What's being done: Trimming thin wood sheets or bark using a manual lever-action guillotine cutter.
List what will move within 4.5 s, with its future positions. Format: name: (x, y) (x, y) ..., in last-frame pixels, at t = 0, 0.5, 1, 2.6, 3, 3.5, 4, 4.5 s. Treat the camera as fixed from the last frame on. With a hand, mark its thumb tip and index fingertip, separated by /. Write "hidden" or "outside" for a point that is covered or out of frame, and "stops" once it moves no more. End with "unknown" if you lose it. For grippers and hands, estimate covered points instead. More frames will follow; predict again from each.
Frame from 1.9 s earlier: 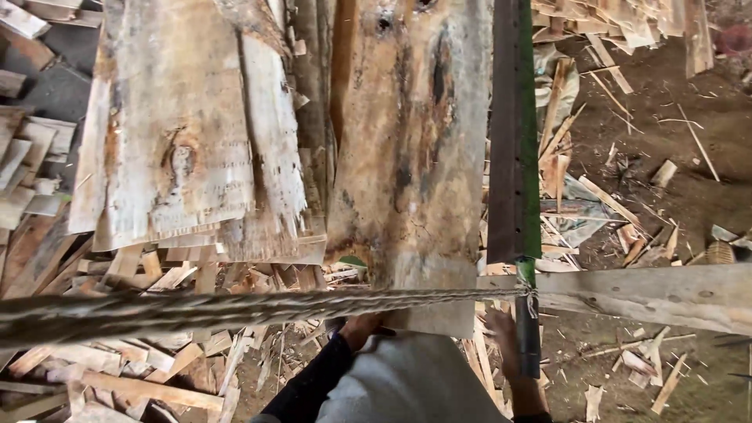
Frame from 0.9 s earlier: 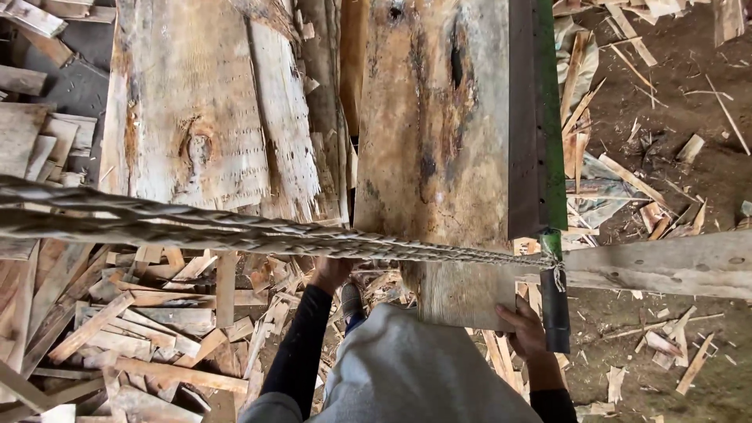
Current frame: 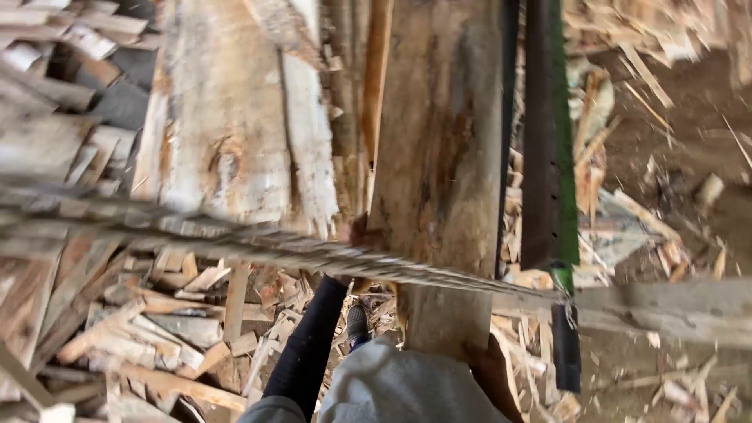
gray-stained wood sheet: (437, 159) (284, 126) outside outside stops
tan wood sheet with knot hole: (223, 106) hidden hidden (221, 90) (225, 101) (241, 158) (230, 175) (232, 158)
small pointed bark scrap: (282, 24) (282, 24) (282, 24) (282, 24) (282, 24) (282, 24) (282, 24) (298, 88)
left hand: (368, 214)/(396, 213) (242, 270)/(222, 248) outside (272, 209)/(280, 211) (296, 206)/(302, 206) (324, 335)/(337, 327) (325, 281)/(296, 249) (231, 278)/(215, 268)
right hand: (467, 343)/(473, 330) (417, 267)/(419, 242) (146, 189)/(140, 177) (422, 386)/(426, 388) (378, 252)/(378, 258) (334, 260)/(352, 236) (350, 189)/(369, 163) (357, 155)/(361, 157)

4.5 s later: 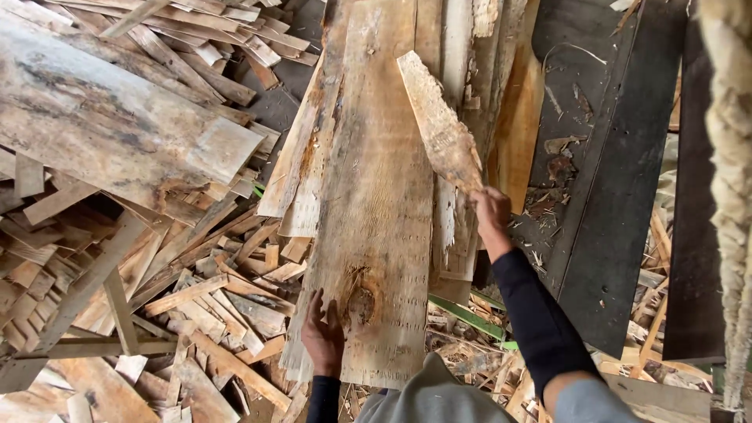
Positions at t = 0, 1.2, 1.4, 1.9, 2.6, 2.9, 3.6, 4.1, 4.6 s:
tan wood sheet with knot hole: (376, 194) (374, 213) (396, 226) (507, 228) (506, 216) (508, 213) (529, 231) (532, 234) (551, 220)
brown and gray wood sheet: hidden hidden hidden (382, 251) (378, 225) (377, 220) (365, 239) (365, 220) (380, 202)
small pointed bark scrap: (442, 127) outside hidden hidden hidden hidden hidden hidden hidden
short jagged veneer piece: hidden hidden hidden (480, 96) (475, 88) (478, 92) (484, 118) (496, 103) (506, 79)
left hand: (336, 303)/(322, 290) (301, 328)/(305, 319) (347, 342)/(347, 337) (546, 401)/(525, 347) (348, 321)/(344, 323) (347, 319)/(340, 323) (325, 323)/(321, 320) (304, 325)/(296, 319) (434, 234)/(416, 206)
right hand: (473, 198)/(475, 200) (685, 300)/(682, 291) (505, 297)/(509, 274) (549, 298)/(552, 269) (556, 306)/(586, 288) (555, 305)/(582, 287) (595, 321)/(612, 303) (584, 337)/(614, 320) (600, 336)/(619, 324)

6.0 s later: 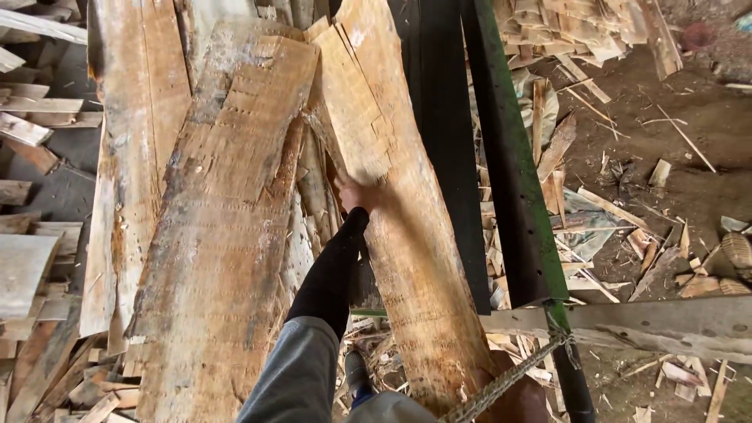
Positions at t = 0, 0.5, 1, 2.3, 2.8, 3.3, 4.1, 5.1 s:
tan wood sheet with knot hole: hidden hidden (429, 200) hidden hidden (474, 251) (426, 212) (421, 239)
brown and gray wood sheet: (223, 241) (223, 241) (223, 241) (215, 290) (216, 301) (187, 343) stops
short jagged veneer piece: (355, 108) (339, 98) (237, 127) (219, 220) stops
left hand: (343, 173)/(351, 191) (334, 176)/(328, 168) (177, 212)/(180, 209) (346, 215)/(324, 193) (336, 218)/(312, 195) (472, 264)/(467, 237) (386, 324)/(390, 311) (373, 326)/(374, 300)

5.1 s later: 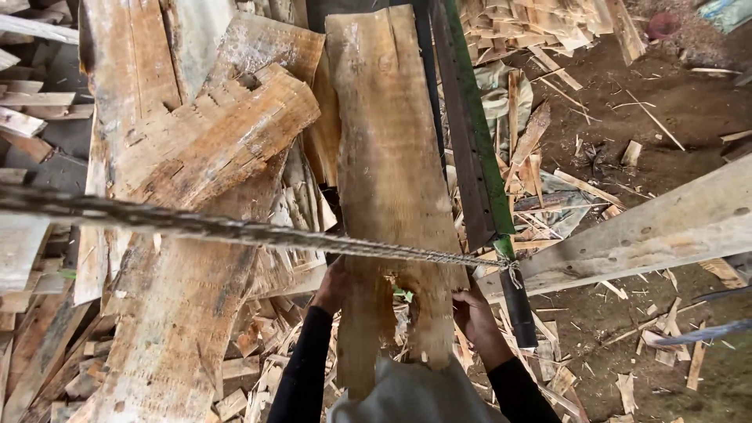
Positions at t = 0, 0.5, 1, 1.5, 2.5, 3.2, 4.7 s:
tan wood sheet with knot hole: (394, 194) (391, 180) (392, 169) (388, 161) stops
green cutter blade lever: (472, 147) (472, 147) (463, 140) (454, 133) (440, 136) (438, 152) (465, 129)
left hand: (353, 271)/(355, 251) (346, 256)/(353, 253) (348, 252)/(353, 240) (342, 229)/(359, 226) (357, 238)/(347, 218) (358, 232)/(354, 208) (371, 261)/(358, 232)
right hand: (458, 293)/(457, 275) (462, 295)/(465, 306) (493, 293)/(497, 285) (497, 290)/(503, 276) (491, 290)/(497, 273) (473, 300)/(485, 284) (423, 230)/(442, 218)

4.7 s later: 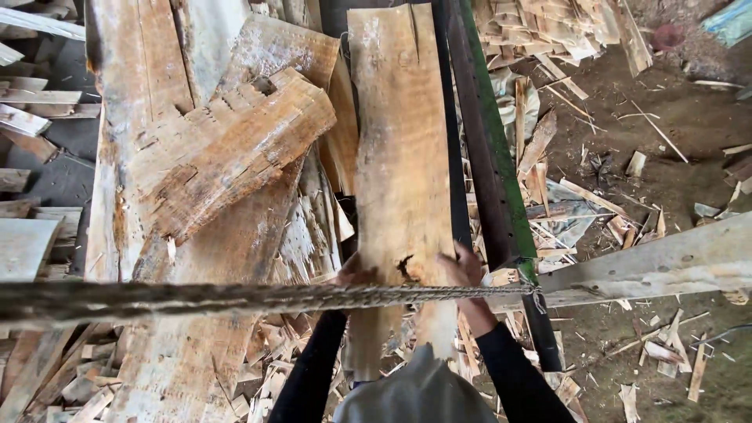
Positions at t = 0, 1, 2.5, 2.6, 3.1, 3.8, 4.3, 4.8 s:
green cutter blade lever: (488, 159) (488, 159) (480, 170) (484, 165) (474, 172) (475, 177) (493, 172) (465, 184)
left hand: (380, 283)/(368, 252) (358, 236)/(371, 227) (378, 242)/(370, 215) (376, 240)/(367, 211) (365, 232)/(362, 217) (370, 241)/(360, 219) (370, 210)/(366, 198) (353, 205)/(362, 197)
right hand: (438, 255)/(456, 242) (456, 323)/(463, 304) (513, 328)/(522, 304) (518, 328)/(526, 303) (503, 330)/(518, 303) (495, 330)/(511, 307) (525, 328)/(537, 310) (485, 333)/(500, 319)

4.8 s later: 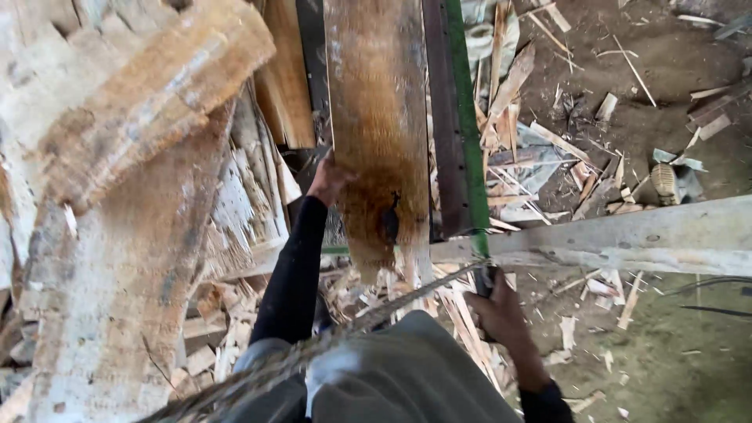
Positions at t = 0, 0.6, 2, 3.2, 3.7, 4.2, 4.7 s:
tan wood sheet with knot hole: (378, 118) (377, 114) (209, 150) (238, 141) (197, 200) (227, 219) (69, 204)
green cutter blade lever: (456, 135) (466, 127) (481, 139) (458, 146) (356, 110) (356, 110) hidden
left hand: (333, 155)/(342, 146) (325, 144)/(346, 147) (325, 179)/(334, 182) (341, 180)/(342, 188) (294, 257)/(298, 247) (273, 275)/(271, 254) (154, 296)/(147, 274)
right hand: (467, 291)/(482, 277) (396, 291)/(399, 280) (489, 301)/(502, 282) (455, 301)/(467, 295) (459, 289)/(472, 274) (401, 275)/(417, 245) (300, 291)/(298, 254)

